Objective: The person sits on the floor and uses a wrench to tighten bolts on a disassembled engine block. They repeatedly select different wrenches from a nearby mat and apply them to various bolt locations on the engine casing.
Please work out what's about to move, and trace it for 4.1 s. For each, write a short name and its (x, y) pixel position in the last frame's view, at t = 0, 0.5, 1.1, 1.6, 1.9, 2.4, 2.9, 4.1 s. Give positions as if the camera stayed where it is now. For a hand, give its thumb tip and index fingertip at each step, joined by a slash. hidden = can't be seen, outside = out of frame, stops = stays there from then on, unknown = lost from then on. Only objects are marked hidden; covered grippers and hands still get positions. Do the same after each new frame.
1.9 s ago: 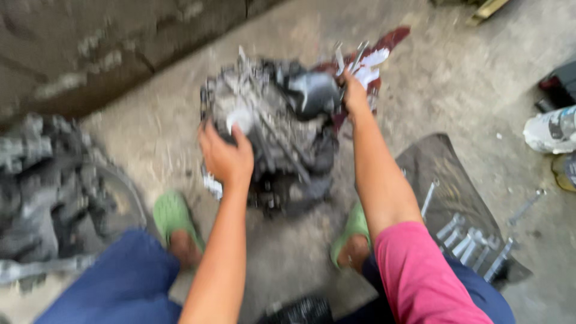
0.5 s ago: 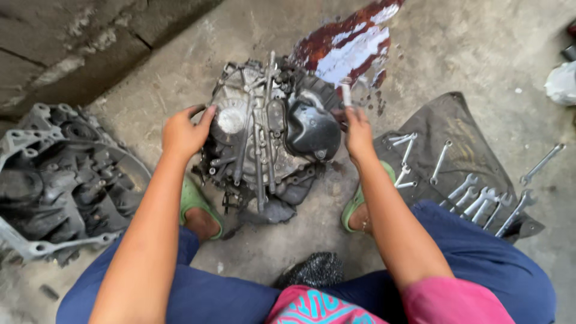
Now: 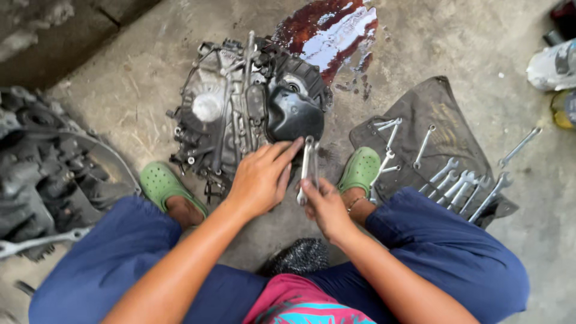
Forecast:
silver combination wrench: (305, 169) (299, 175) (324, 127) (310, 174) (331, 131) (324, 125) (317, 119) (307, 167)
slim silver combination wrench: (316, 167) (311, 167) (348, 89) (337, 176) (386, 105) (387, 108) (336, 151) hidden
left hand: (289, 170)/(301, 139) (285, 167)/(305, 136) (297, 168)/(305, 143) (295, 170)/(310, 146) (305, 161)/(311, 145) (318, 140)/(311, 133) (306, 138)/(301, 132) (246, 153)/(222, 112)
right hand: (304, 180)/(299, 187) (300, 183)/(296, 190) (337, 110)/(345, 111) (319, 187)/(318, 184) (355, 114)/(355, 120) (389, 104)/(386, 106) (329, 148)/(336, 151) (308, 166)/(311, 156)

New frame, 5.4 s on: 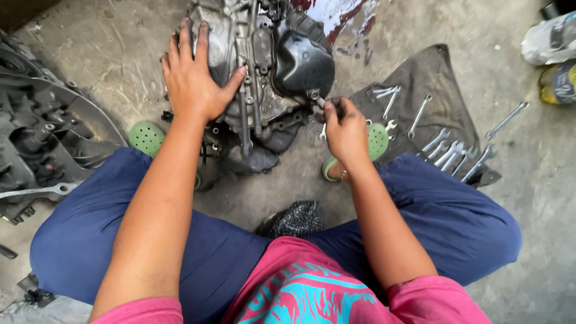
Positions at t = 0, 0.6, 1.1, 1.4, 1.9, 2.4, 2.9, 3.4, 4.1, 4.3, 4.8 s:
silver combination wrench: (324, 106) (329, 96) (337, 98) (314, 111) (306, 119) (327, 50) (314, 120) (332, 93) (315, 118) (303, 117) (368, 58)
right hand: (327, 104)/(328, 106) (321, 93)/(325, 96) (337, 89)/(340, 90) (317, 105)/(315, 107) (314, 105)/(308, 109) (314, 58)/(325, 55) (315, 100)/(308, 108) (318, 93)/(329, 103) (316, 106)/(309, 111) (310, 103)/(303, 103) (359, 58)/(366, 64)

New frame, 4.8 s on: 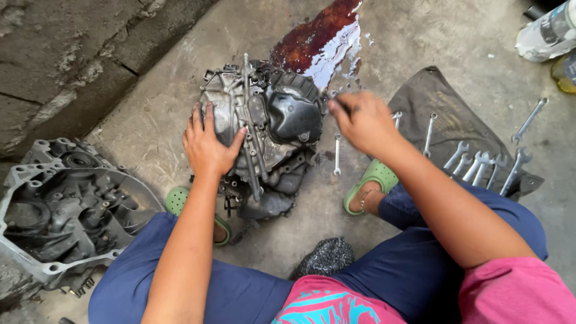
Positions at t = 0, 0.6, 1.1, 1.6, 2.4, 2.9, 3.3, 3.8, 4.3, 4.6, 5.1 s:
silver combination wrench: (340, 105) (303, 163) (317, 142) (297, 161) (320, 135) (320, 157) (309, 162) (333, 110) (312, 162) (296, 163) (311, 162)
right hand: (332, 107)/(340, 110) (302, 147)/(298, 155) (311, 142)/(318, 150) (303, 143)/(292, 154) (311, 137)/(322, 133) (314, 147)/(314, 158) (304, 148)/(302, 160) (324, 117)/(330, 117) (308, 143)/(305, 157) (302, 142)/(293, 152) (307, 142)/(303, 154)

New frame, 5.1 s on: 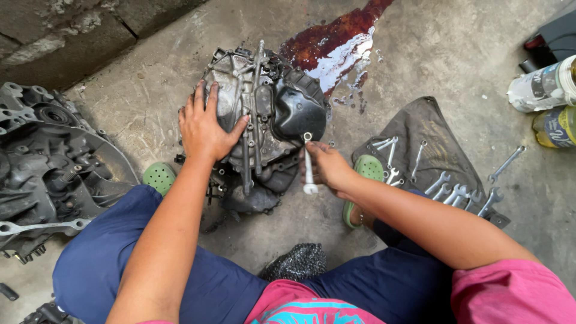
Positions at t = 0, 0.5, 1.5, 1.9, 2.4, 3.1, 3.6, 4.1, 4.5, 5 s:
silver combination wrench: (309, 164) (336, 106) (321, 143) (325, 130) (299, 163) (335, 120) (312, 136) (326, 156) (301, 162) (326, 112)
right hand: (308, 143)/(302, 154) (330, 117)/(337, 110) (309, 141)/(313, 151) (325, 131)/(323, 138) (305, 150)/(295, 152) (322, 128)/(330, 120) (308, 143)/(317, 136) (317, 141)/(316, 146) (306, 144)/(300, 153) (319, 123)/(330, 114)

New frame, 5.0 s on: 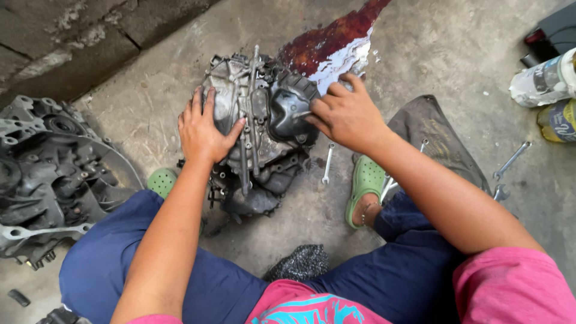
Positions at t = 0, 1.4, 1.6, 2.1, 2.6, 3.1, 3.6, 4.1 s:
silver combination wrench: (317, 112) (323, 141) (313, 167) (296, 163) (338, 89) (302, 86) (299, 82) (296, 82)
right hand: (310, 123)/(321, 114) (321, 136)/(321, 143) (310, 149)/(305, 160) (303, 146)/(294, 151) (331, 97)/(341, 97) (301, 85)/(307, 85) (293, 72)/(309, 79) (299, 75)/(316, 84)

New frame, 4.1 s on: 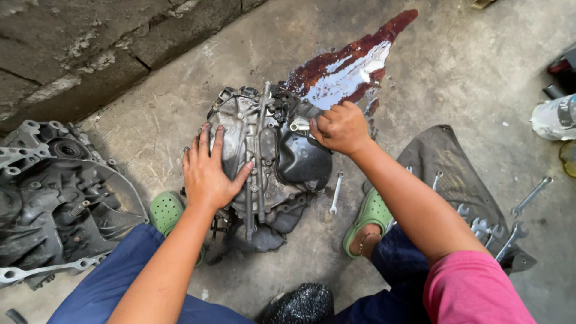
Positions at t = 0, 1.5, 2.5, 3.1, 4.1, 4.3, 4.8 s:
silver combination wrench: (308, 128) (316, 124) (326, 124) (325, 123) (315, 126) (312, 124) (320, 115)
slim silver combination wrench: (337, 193) (337, 193) (346, 188) (371, 178) (341, 105) stops
left hand: (250, 164)/(218, 126) (296, 126)/(295, 104) (315, 128)/(314, 119) (315, 127)/(318, 123) (294, 129)/(289, 95) (292, 127)/(280, 81) (333, 125)/(331, 114)
right hand: (311, 121)/(329, 130) (311, 123)/(325, 123) (334, 190)/(344, 188) (361, 170)/(361, 174) (324, 116)/(326, 125) (324, 118)/(334, 126) (327, 111)/(328, 115)

